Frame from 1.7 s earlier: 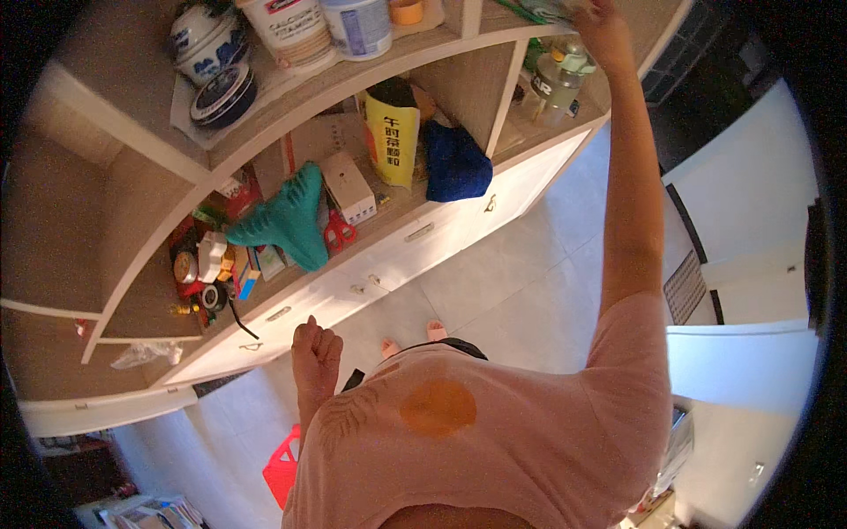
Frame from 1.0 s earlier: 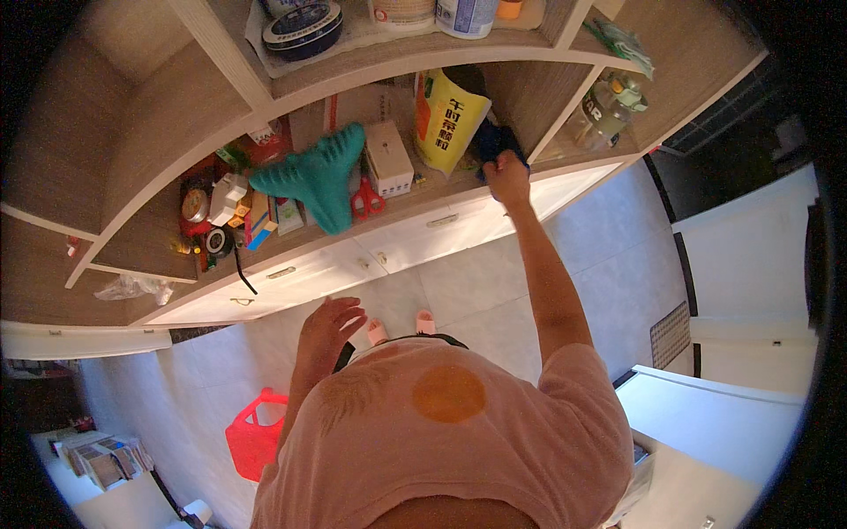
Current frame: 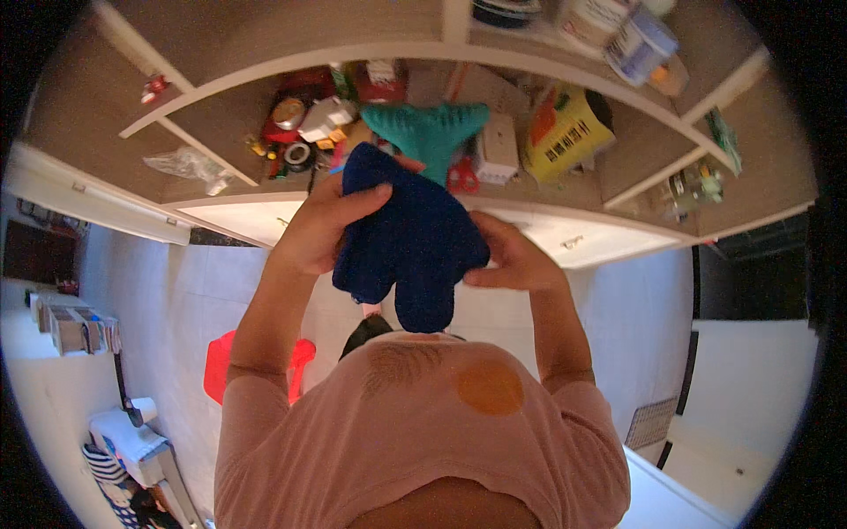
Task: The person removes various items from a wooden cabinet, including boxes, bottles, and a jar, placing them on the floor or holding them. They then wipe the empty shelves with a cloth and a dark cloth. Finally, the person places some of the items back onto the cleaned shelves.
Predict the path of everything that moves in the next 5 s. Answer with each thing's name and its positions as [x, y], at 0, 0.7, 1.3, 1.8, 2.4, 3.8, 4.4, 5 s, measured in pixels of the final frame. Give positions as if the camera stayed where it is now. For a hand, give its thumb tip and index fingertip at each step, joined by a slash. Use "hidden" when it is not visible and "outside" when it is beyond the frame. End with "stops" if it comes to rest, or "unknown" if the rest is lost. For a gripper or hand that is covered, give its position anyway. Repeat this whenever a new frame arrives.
dark blue cloth: [408, 238] [357, 12] [395, 27] outside [496, 117] [330, 176] [347, 55] [307, 48]
left hand: [386, 184]/[409, 160] [270, 103]/[291, 80] [254, 36]/[261, 12] outside [381, 112]/[430, 85] [293, 178]/[299, 136] unknown
right hand: [463, 278]/[447, 222] outside outside unknown

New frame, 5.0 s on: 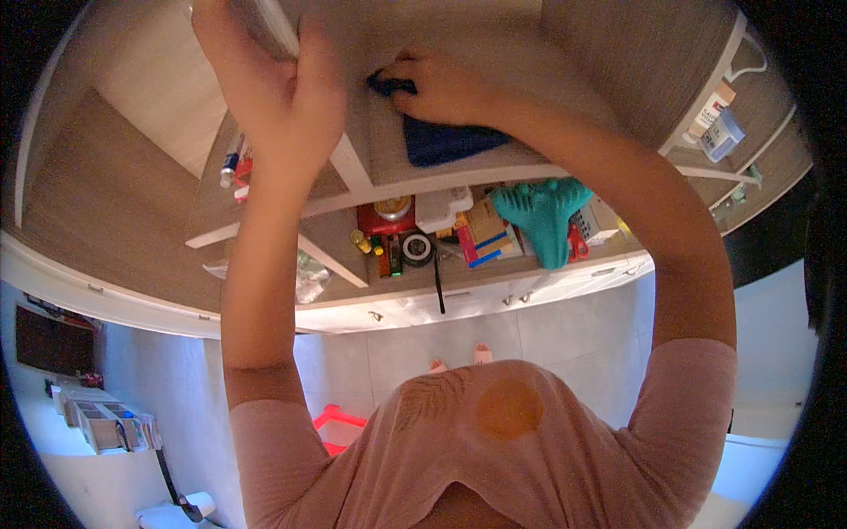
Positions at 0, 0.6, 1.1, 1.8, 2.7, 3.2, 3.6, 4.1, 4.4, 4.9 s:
dark blue cloth: [443, 135] [459, 177] [393, 69] [454, 64] [516, 55] [604, 181] [547, 148] [452, 166] [526, 70] [547, 301]
left hand: [308, 16]/outside [331, 12]/outside [320, 18]/outside [315, 22]/outside [313, 17]/outside [308, 17]/outside [314, 21]/outside [309, 24]/outside [323, 19]/outside [437, 194]/[435, 141]
right hand: [398, 99]/[383, 82] [392, 141]/[381, 131] [374, 43]/[373, 39] [454, 35]/[461, 33] [511, 24]/[512, 19] [599, 117]/[602, 112] [524, 99]/[521, 68] [406, 136]/[390, 105] [502, 45]/[507, 33] [532, 283]/[500, 279]

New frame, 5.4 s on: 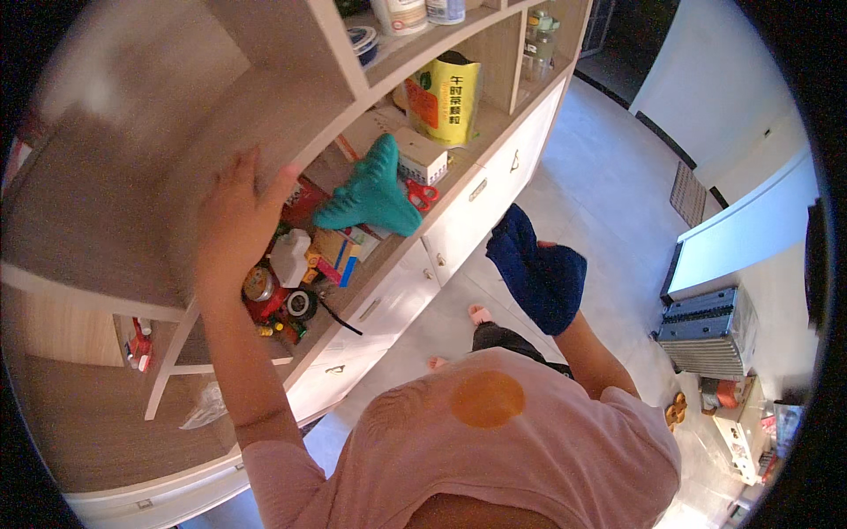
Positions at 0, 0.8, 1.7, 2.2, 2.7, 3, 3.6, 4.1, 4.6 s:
dark blue cloth: [539, 271] [535, 162] [504, 256] [513, 169] [475, 151] [475, 144] [493, 118] [499, 124] [499, 124]
small bottle with light blue lid: [446, 9] [446, 9] [446, 9] [446, 9] [446, 9] [446, 9] outside [468, 74] [485, 214]
Swisse calcium jar with tan lid: [401, 15] [401, 15] [401, 15] [401, 15] [401, 15] [401, 15] [401, 15] [401, 15] outside
left hand: [293, 172]/[252, 150] [292, 273]/[275, 261] [503, 258]/[474, 244] [508, 249]/[500, 242] [534, 199]/[528, 197] [511, 161]/[504, 156] outside [470, 58]/[441, 48] [498, 210]/[452, 193]
right hand: [507, 260]/[509, 248] [539, 132]/[521, 125] [510, 209]/[496, 229] [521, 156]/[513, 146] [480, 129]/[473, 110] [481, 123]/[470, 96] [517, 110]/[507, 106] [519, 53]/[508, 42] [397, 15]/outside

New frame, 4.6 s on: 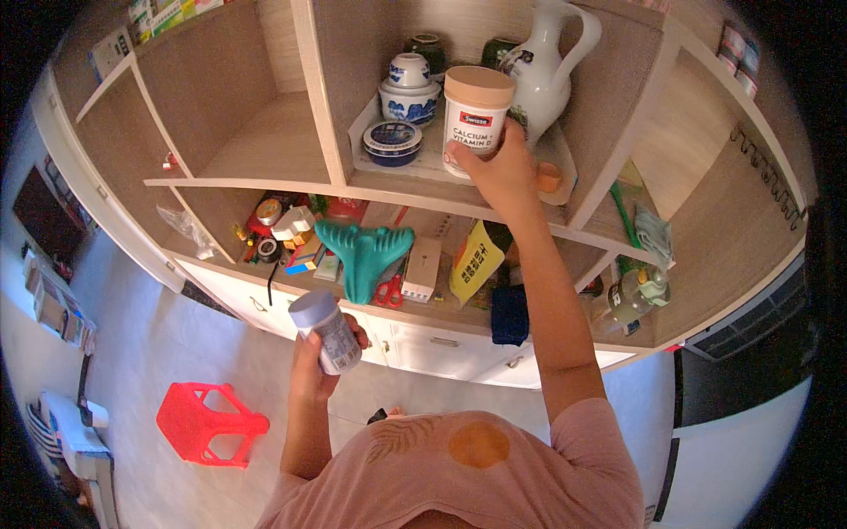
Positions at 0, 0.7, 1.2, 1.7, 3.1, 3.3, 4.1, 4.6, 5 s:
small bottle with light blue lid: [326, 332] [308, 412] [182, 422] [155, 378] [111, 309] [113, 307] [53, 195] hidden hidden
Swisse calcium jar with tan lid: [475, 122] [365, 339] [201, 379] [170, 316] [88, 81] [88, 82] [78, 94] stops
left hand: [309, 332]/[335, 299] [287, 413]/[328, 388] [172, 424]/[199, 403] [145, 376]/[166, 362] [107, 309]/[119, 302] [109, 306]/[121, 300] [49, 205]/[55, 189] unknown
right hand: [453, 146]/[493, 119] [377, 388]/[365, 322] [216, 410]/[207, 359] [176, 345]/[174, 310] [86, 89]/[96, 76] [86, 90]/[99, 74] [101, 248]/[99, 239] [149, 262]/[157, 260] [155, 257]/[162, 254]

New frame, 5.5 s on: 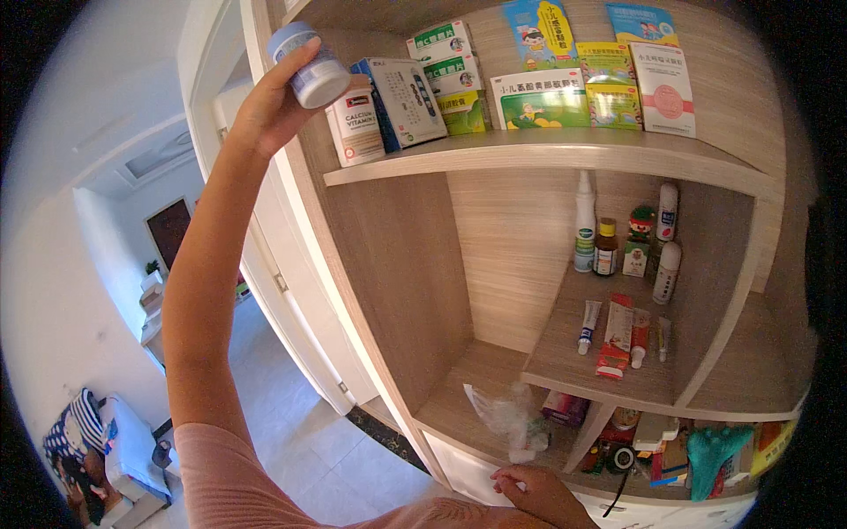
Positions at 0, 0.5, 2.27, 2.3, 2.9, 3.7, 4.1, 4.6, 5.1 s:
small bottle with light blue lid: [310, 65] [310, 81] [330, 56] [332, 56] [338, 57] [338, 57] [338, 57] hidden hidden
left hand: [312, 49]/[321, 52] [307, 58]/[326, 61] [338, 70]/[304, 58] [340, 70]/[305, 59] [374, 136]/[323, 105] [426, 347]/[424, 364] [481, 514]/[490, 507] outside outside
right hand: [501, 483]/[499, 476] [492, 483]/[488, 478] [508, 484]/[504, 482] [507, 484]/[504, 482] [517, 492]/[512, 494] [516, 512]/[514, 513] outside/[502, 522] outside outside

